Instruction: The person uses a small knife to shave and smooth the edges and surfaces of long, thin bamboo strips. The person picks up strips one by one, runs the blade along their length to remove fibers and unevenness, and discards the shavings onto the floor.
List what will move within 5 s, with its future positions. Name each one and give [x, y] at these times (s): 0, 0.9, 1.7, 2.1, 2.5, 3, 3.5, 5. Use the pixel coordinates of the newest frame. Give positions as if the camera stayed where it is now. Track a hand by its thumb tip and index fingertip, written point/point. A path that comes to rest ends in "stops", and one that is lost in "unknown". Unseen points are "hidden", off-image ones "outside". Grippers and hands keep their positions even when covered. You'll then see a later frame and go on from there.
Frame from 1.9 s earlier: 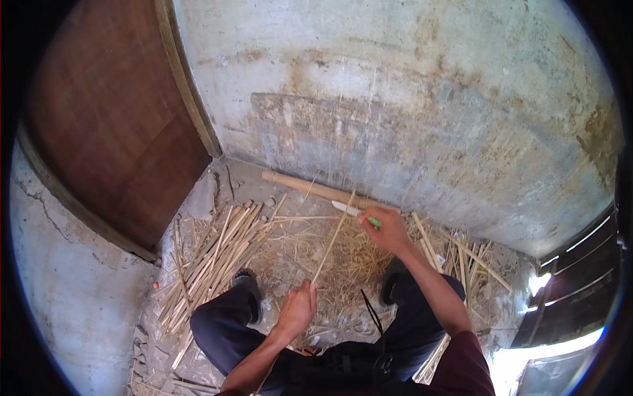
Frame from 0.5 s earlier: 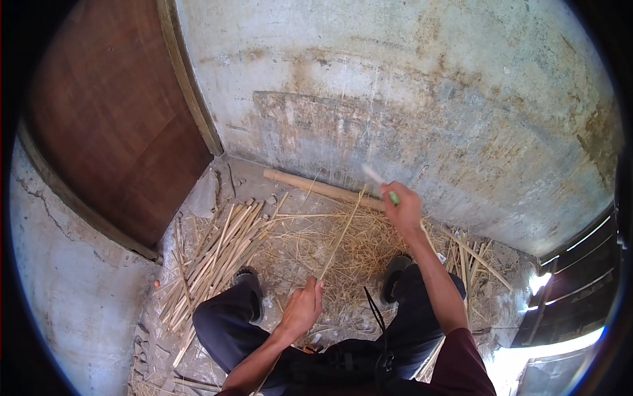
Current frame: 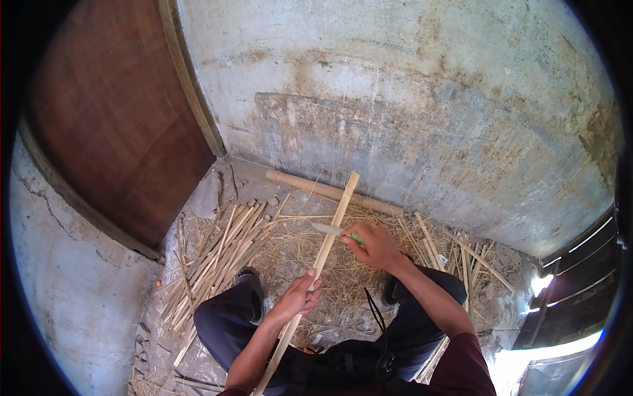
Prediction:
small green-handled knife: [339, 232] [343, 233] [369, 207] [337, 242] [333, 245] [361, 210] [350, 229] [356, 209]
left hand: [313, 269]/[314, 290] [313, 269]/[311, 294] [316, 272]/[320, 293] [314, 270]/[323, 285] [318, 273]/[317, 287] [331, 285]/[328, 290] [330, 281]/[325, 279] [322, 281]/[317, 297]
right hand: [348, 239]/[350, 234] [350, 240]/[352, 239] [375, 211]/[375, 210] [345, 248]/[347, 244] [341, 250]/[343, 249] [368, 216]/[369, 215] [358, 235]/[359, 232] [368, 218]/[366, 216]

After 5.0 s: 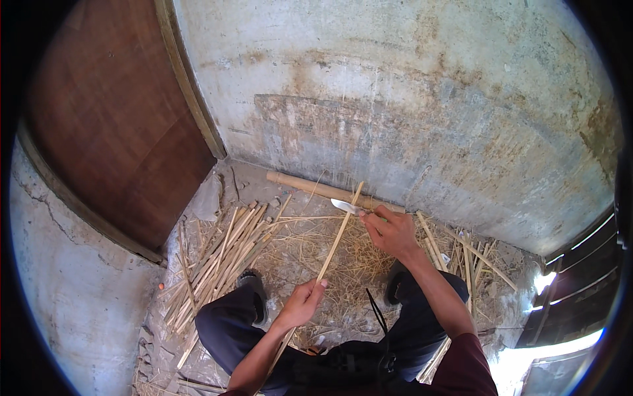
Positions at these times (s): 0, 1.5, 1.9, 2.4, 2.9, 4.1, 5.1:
small green-handled knife: [356, 211] [360, 212] [361, 211] [337, 245] [358, 215] [340, 234] [349, 227]
left hand: [323, 283]/[318, 299] [326, 284]/[320, 295] [327, 283]/[322, 289] [321, 282]/[316, 283] [323, 286]/[320, 289] [325, 281]/[322, 282] [313, 290]/[310, 285]
right hand: [368, 219]/[366, 217] [367, 218]/[369, 218] [363, 219]/[365, 217] [343, 251]/[343, 249] [356, 230]/[359, 231] [349, 240]/[351, 237] [356, 231]/[357, 230]

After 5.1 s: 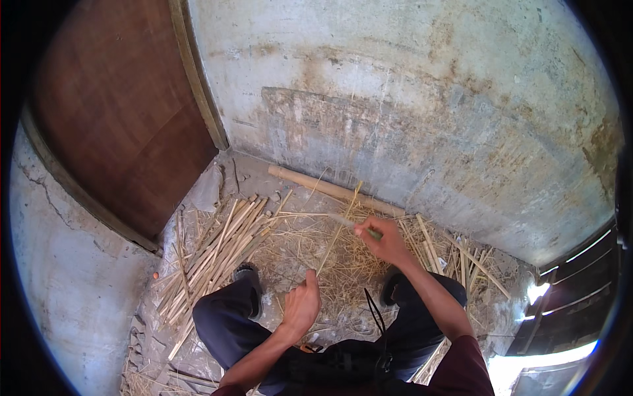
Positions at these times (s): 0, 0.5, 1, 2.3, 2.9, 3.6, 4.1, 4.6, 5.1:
small green-handled knife: [354, 226] [370, 209] [365, 203] [433, 186] [352, 222] [354, 218] [365, 211] [353, 206] [393, 198]
long flat bamboo strip: [314, 280] [317, 285] [316, 279] [316, 276] [312, 278] [316, 278] [323, 279] [313, 278] [299, 270]
left hand: [314, 287]/[311, 282] [316, 294]/[312, 287] [317, 285]/[312, 284] [318, 284]/[314, 283] [318, 271]/[317, 288] [324, 275]/[321, 291] [332, 276]/[323, 281] [323, 271]/[315, 278] [308, 266]/[304, 273]
right hand: [361, 230]/[361, 229] [367, 220]/[368, 219] [372, 215]/[373, 211] [427, 183]/[426, 186] [359, 231]/[359, 226] [359, 230]/[362, 222] [376, 217]/[375, 215] [363, 206]/[363, 207] [394, 201]/[394, 198]

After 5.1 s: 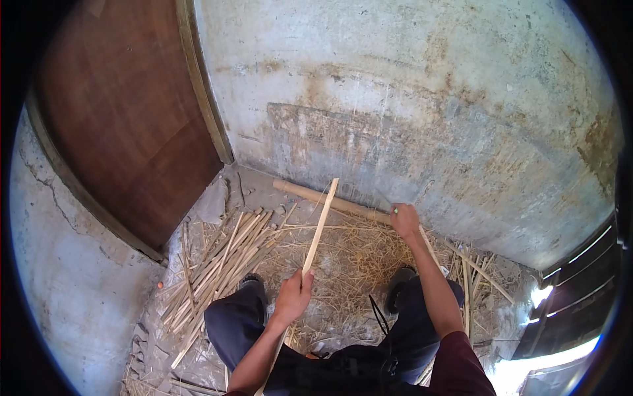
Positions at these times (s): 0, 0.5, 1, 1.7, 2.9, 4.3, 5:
small green-handled knife: [394, 208] [367, 219] [367, 216] [405, 195] [383, 225] [399, 211] [396, 216]
long flat bamboo strip: [305, 276] [324, 288] [328, 288] [326, 288] [279, 107] [333, 128] [330, 126]
left hand: [313, 272]/[309, 279] [336, 284]/[332, 282] [337, 286]/[328, 288] [335, 288]/[326, 287] [322, 210]/[305, 184] [185, 283]/[167, 266] [311, 264]/[303, 243]
right hand: [394, 211]/[394, 207] [373, 225]/[370, 221] [375, 217]/[373, 216] [402, 197]/[397, 194] [367, 221]/[363, 219] [392, 208]/[387, 207] [373, 218]/[366, 219]

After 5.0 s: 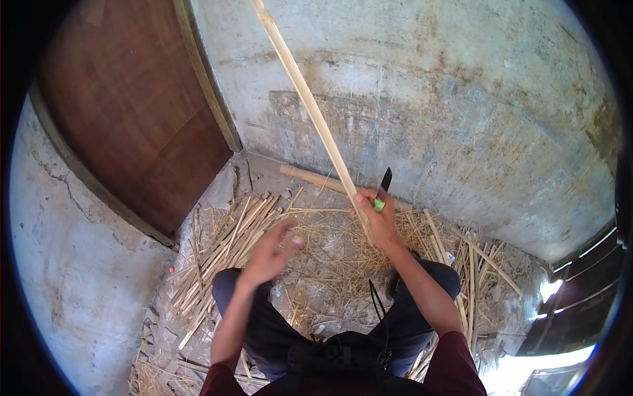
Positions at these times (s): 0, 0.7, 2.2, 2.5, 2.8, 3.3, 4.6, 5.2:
small green-handled knife: [382, 194] [355, 207] [301, 241] [297, 243] [297, 242] [299, 241] [316, 278] [314, 280]
long flat bamboo strip: [313, 108] [286, 115] [301, 114] [300, 116] [299, 119] [297, 116] [321, 140] [323, 148]
left hand: [297, 241]/[292, 221] [340, 244]/[338, 233] [302, 251]/[308, 255] [300, 252]/[306, 257] [299, 254]/[304, 261] [298, 256]/[302, 261] [302, 309]/[304, 308] [308, 314]/[303, 310]
right hand: [358, 196]/[352, 197] [333, 208]/[333, 209] [317, 250]/[310, 243] [314, 250]/[308, 246] [313, 249]/[306, 245] [314, 246]/[306, 244] [330, 273]/[322, 266] [328, 277]/[323, 267]

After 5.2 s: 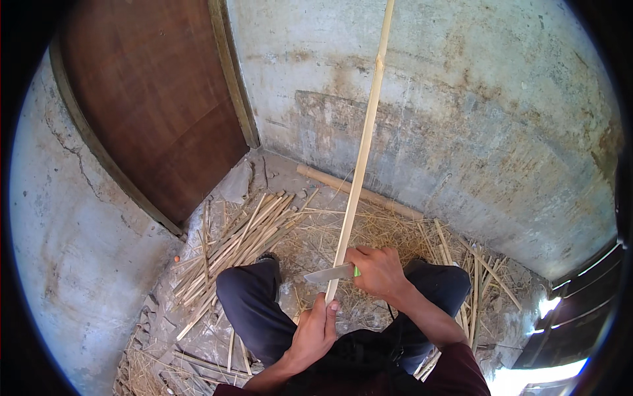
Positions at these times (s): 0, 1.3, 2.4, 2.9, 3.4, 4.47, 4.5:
small green-handled knife: [343, 272] [360, 215] [381, 157] [394, 124] [382, 183] [344, 311] [347, 304]
long flat bamboo strip: [365, 147] [360, 129] [364, 137] [364, 144] [359, 151] [369, 178] [368, 180]
left hand: [337, 305]/[331, 302] [328, 300]/[324, 303] [319, 306]/[313, 309] [318, 313]/[312, 312] [310, 317]/[313, 331] [319, 338]/[331, 350] [322, 340]/[331, 349]
right hand: [356, 270]/[353, 261] [371, 212]/[371, 210] [390, 162]/[384, 159] [400, 135]/[394, 133] [376, 184]/[373, 185] [352, 303]/[348, 292] [354, 299]/[351, 288]

